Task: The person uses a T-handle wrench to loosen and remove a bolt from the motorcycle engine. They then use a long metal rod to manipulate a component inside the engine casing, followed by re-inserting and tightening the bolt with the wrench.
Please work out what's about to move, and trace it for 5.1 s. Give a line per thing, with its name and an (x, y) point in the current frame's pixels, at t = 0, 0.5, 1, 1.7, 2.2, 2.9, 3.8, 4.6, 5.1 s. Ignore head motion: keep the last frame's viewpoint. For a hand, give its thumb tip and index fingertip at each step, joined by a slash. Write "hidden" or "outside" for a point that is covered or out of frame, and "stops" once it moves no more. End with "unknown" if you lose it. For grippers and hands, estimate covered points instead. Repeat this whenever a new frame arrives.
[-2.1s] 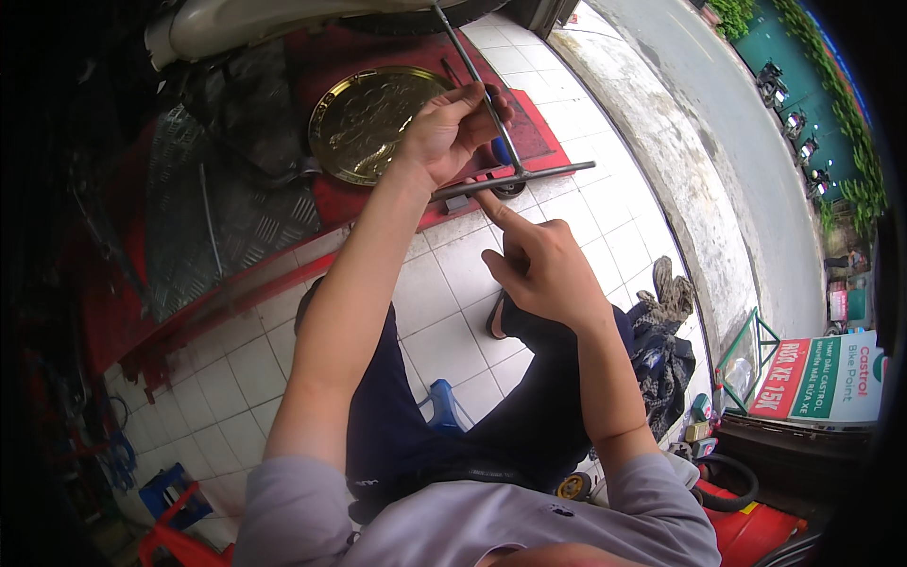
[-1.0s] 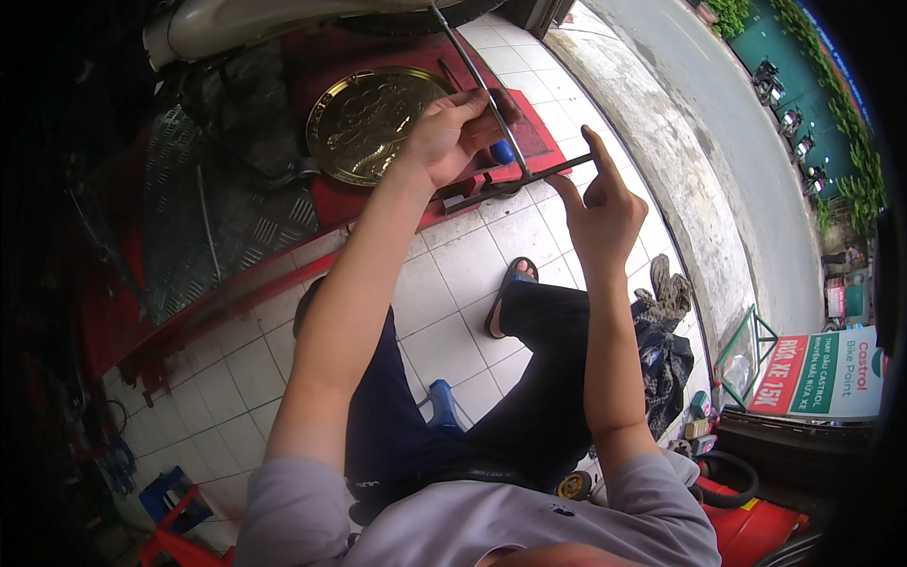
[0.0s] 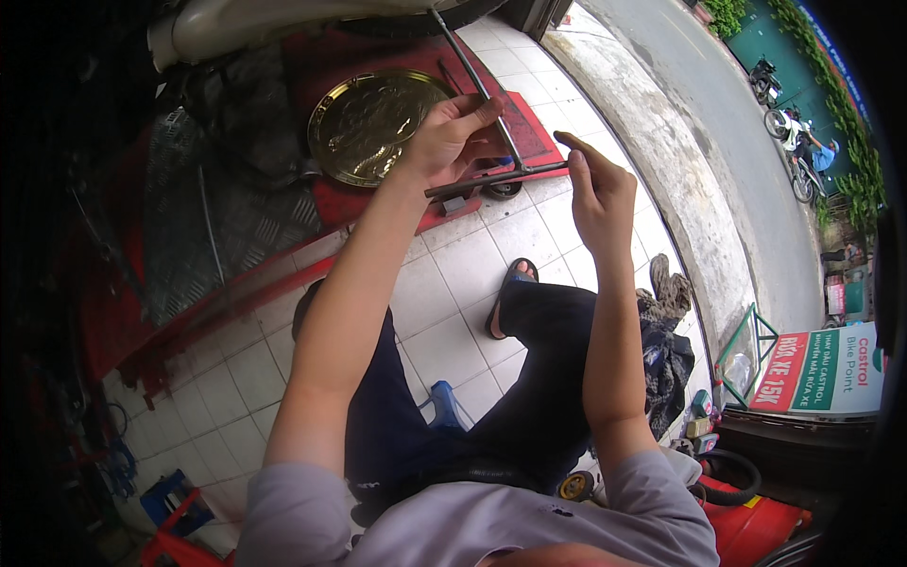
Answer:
left hand: (497, 101)/(503, 110) (502, 95)/(511, 103) (487, 84)/(500, 91) (486, 81)/(495, 88) (477, 71)/(489, 78) (483, 81)/(498, 83) (482, 98)/(497, 105) (462, 92)/(486, 103) (479, 99)/(495, 99)
right hand: (570, 156)/(559, 137) (512, 219)/(496, 183) (506, 246)/(480, 189) (512, 214)/(499, 133) (513, 229)/(483, 163) (551, 154)/(569, 116) (563, 173)/(558, 153) (519, 140)/(508, 160) (537, 149)/(506, 183)

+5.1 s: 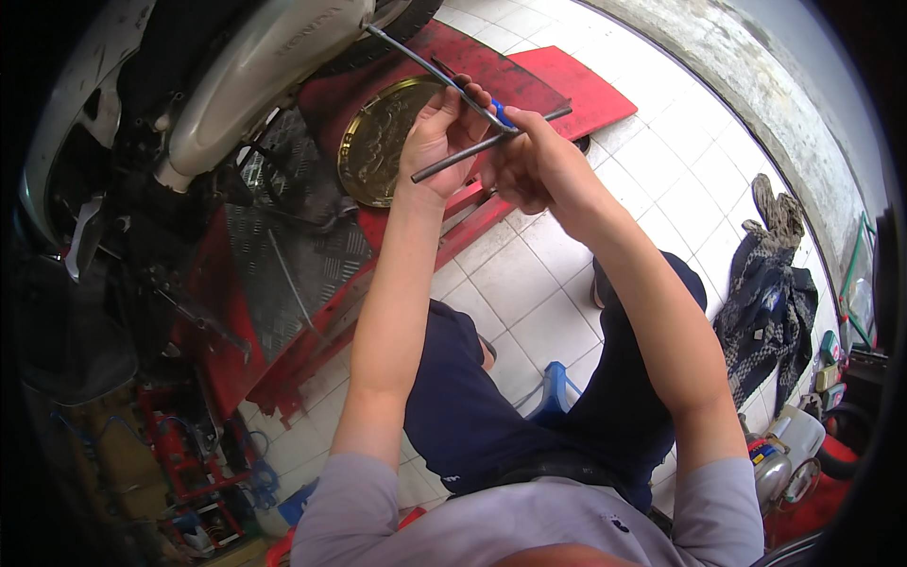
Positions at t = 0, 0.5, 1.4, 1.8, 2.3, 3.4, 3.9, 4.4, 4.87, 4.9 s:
metal T-handle wrench: (453, 86) (453, 87) (445, 91) (443, 96) (511, 127) (576, 104) (565, 110) (555, 109) (554, 123) (553, 126)
small steel bolt: hidden hidden hidden hidden hidden (449, 160) (437, 123) (431, 121) (428, 141) (428, 146)
left hand: (445, 88)/(461, 80) (447, 88)/(465, 82) (429, 87)/(449, 82) (437, 93)/(456, 89) (422, 127)/(425, 120) (453, 168)/(459, 151) (436, 130)/(434, 114) (430, 123)/(431, 110) (428, 144)/(431, 130) (428, 148)/(431, 131)
right hand: (516, 113)/(500, 163) (501, 209)/(486, 192) (513, 109)/(495, 61) (525, 128)/(522, 93) (576, 116)/(548, 90) (667, 77)/(646, 81) (662, 79)/(641, 84) (660, 79)/(640, 85) (653, 87)/(635, 99) (650, 88)/(632, 102)

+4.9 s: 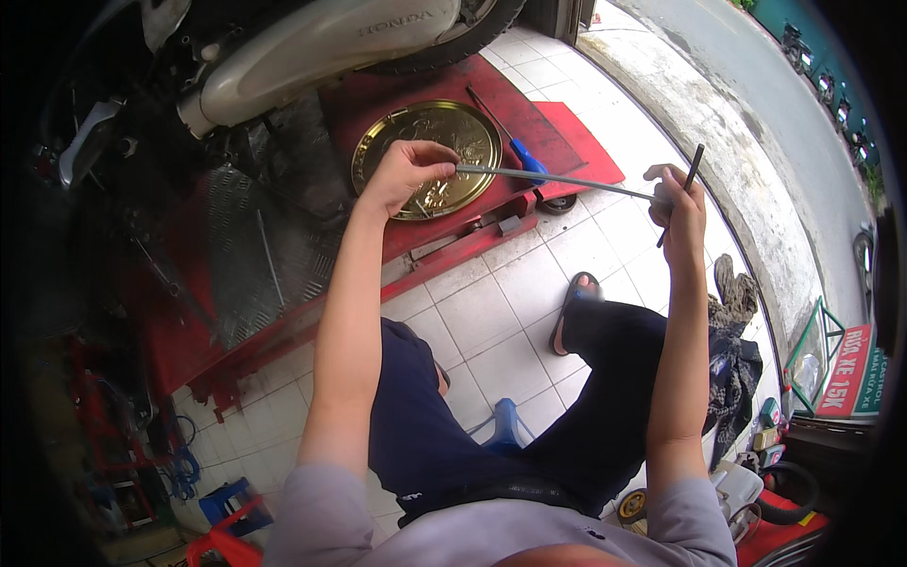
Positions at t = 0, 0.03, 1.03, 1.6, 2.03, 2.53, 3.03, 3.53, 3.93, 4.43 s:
metal T-handle wrench: (574, 181) (573, 184) (540, 68) (539, 59) (532, 46) (556, 28) (550, 40) (555, 41) (541, 38) (534, 45)
small steel bolt: (452, 167) (451, 172) outside hidden hidden hidden hidden hidden hidden hidden
left hand: (451, 170)/(457, 157) (450, 174)/(457, 159) outside outside (534, 67)/(559, 55) (560, 42)/(567, 33) (569, 41)/(582, 49) (546, 34)/(567, 38) (527, 24)/(547, 31) (509, 19)/(532, 26)
right hand: (664, 171)/(646, 177) (662, 171)/(644, 179) (601, 122)/(607, 134) (598, 103)/(605, 116) (572, 82)/(555, 70) (686, 84)/(635, 61) (600, 112)/(570, 126) (656, 126)/(636, 76) (641, 153)/(627, 67) (635, 145)/(633, 77)

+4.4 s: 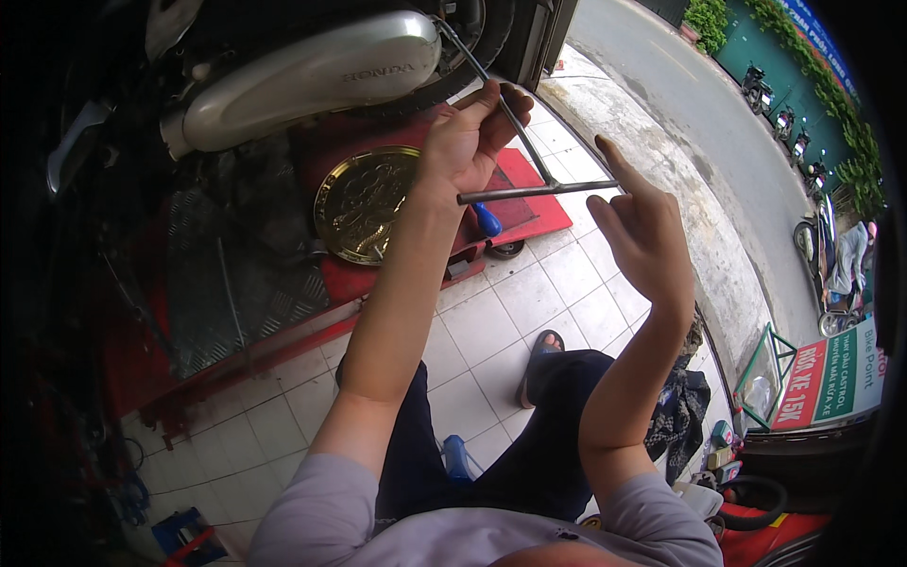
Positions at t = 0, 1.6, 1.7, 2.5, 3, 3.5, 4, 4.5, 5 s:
metal T-handle wrench: (507, 111) (526, 105) (527, 106) (525, 108) (524, 105) (527, 104) (520, 112) stops
left hand: (488, 82)/(508, 90) (512, 94)/(532, 98) (511, 94)/(532, 99) (507, 92)/(529, 96) (506, 89)/(529, 93) (506, 85)/(532, 89) (506, 94)/(528, 99) stops
right hand: (588, 210)/(594, 147) (600, 218)/(601, 152) (604, 218)/(599, 162) (584, 253)/(572, 200) (557, 268)/(537, 185) (586, 208)/(611, 117) (556, 184)/(549, 168) (579, 179)/(565, 166) (581, 177)/(567, 168)

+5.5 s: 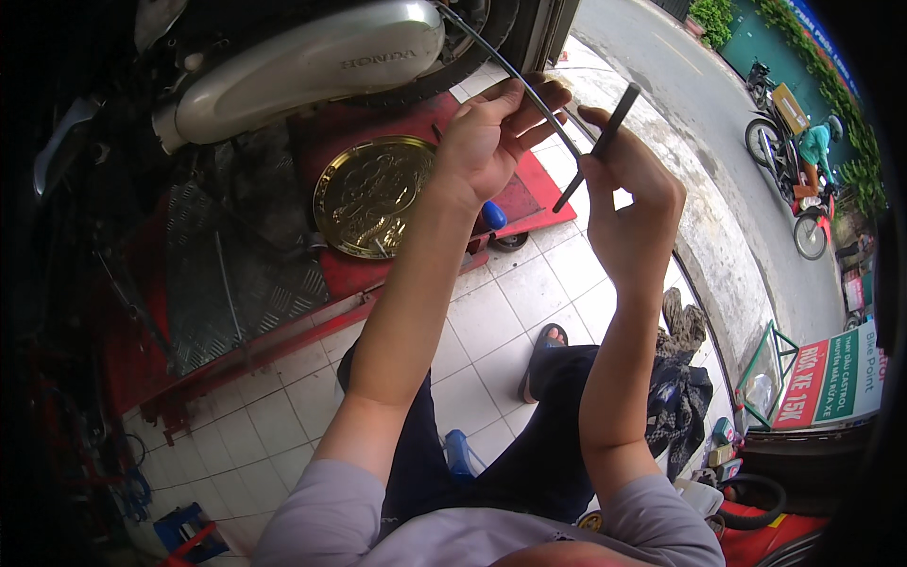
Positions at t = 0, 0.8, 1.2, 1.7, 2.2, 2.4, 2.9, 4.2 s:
metal T-handle wrench: (533, 95) (532, 97) (527, 91) (533, 95) (577, 128) (564, 139) (532, 185) (542, 186)
small steel bolt: (378, 248) (378, 248) (378, 248) (378, 248) (378, 248) (378, 248) hidden (422, 184)
left hand: (516, 81)/(541, 81) (520, 80)/(541, 86) (512, 76)/(536, 82) (514, 72)/(536, 79) (512, 143)/(513, 153) (400, 217)/(387, 212) (375, 234)/(369, 219) (415, 183)/(418, 173)
right hand: (588, 156)/(580, 140) (598, 190)/(598, 107) (569, 178)/(600, 111) (557, 159)/(589, 149) (611, 130)/(593, 134) (637, 147)/(614, 138) (608, 174)/(588, 170) (621, 180)/(605, 172)

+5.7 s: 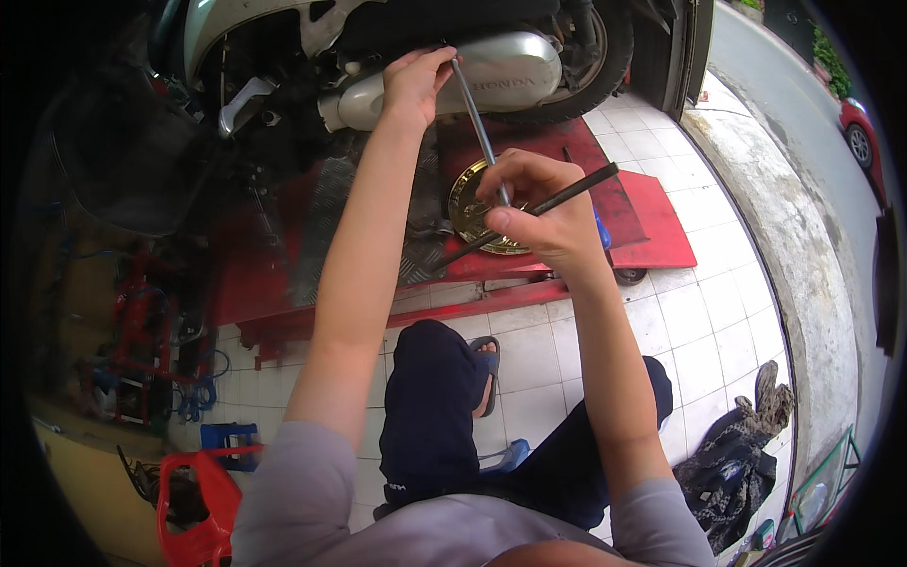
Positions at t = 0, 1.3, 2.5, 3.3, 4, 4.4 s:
metal T-handle wrench: (483, 142) (435, 129) (426, 123) (423, 114) (440, 124) (439, 121)
left hand: (450, 49)/(448, 50) (401, 170)/(405, 169) (481, 257)/(431, 167) (479, 228)/(410, 146) (499, 266)/(457, 161) (482, 249)/(436, 154)
right hand: (480, 220)/(487, 197) (476, 179)/(461, 140) (445, 119)/(419, 130) (441, 103)/(417, 109) (454, 92)/(430, 98) (456, 91)/(431, 95)

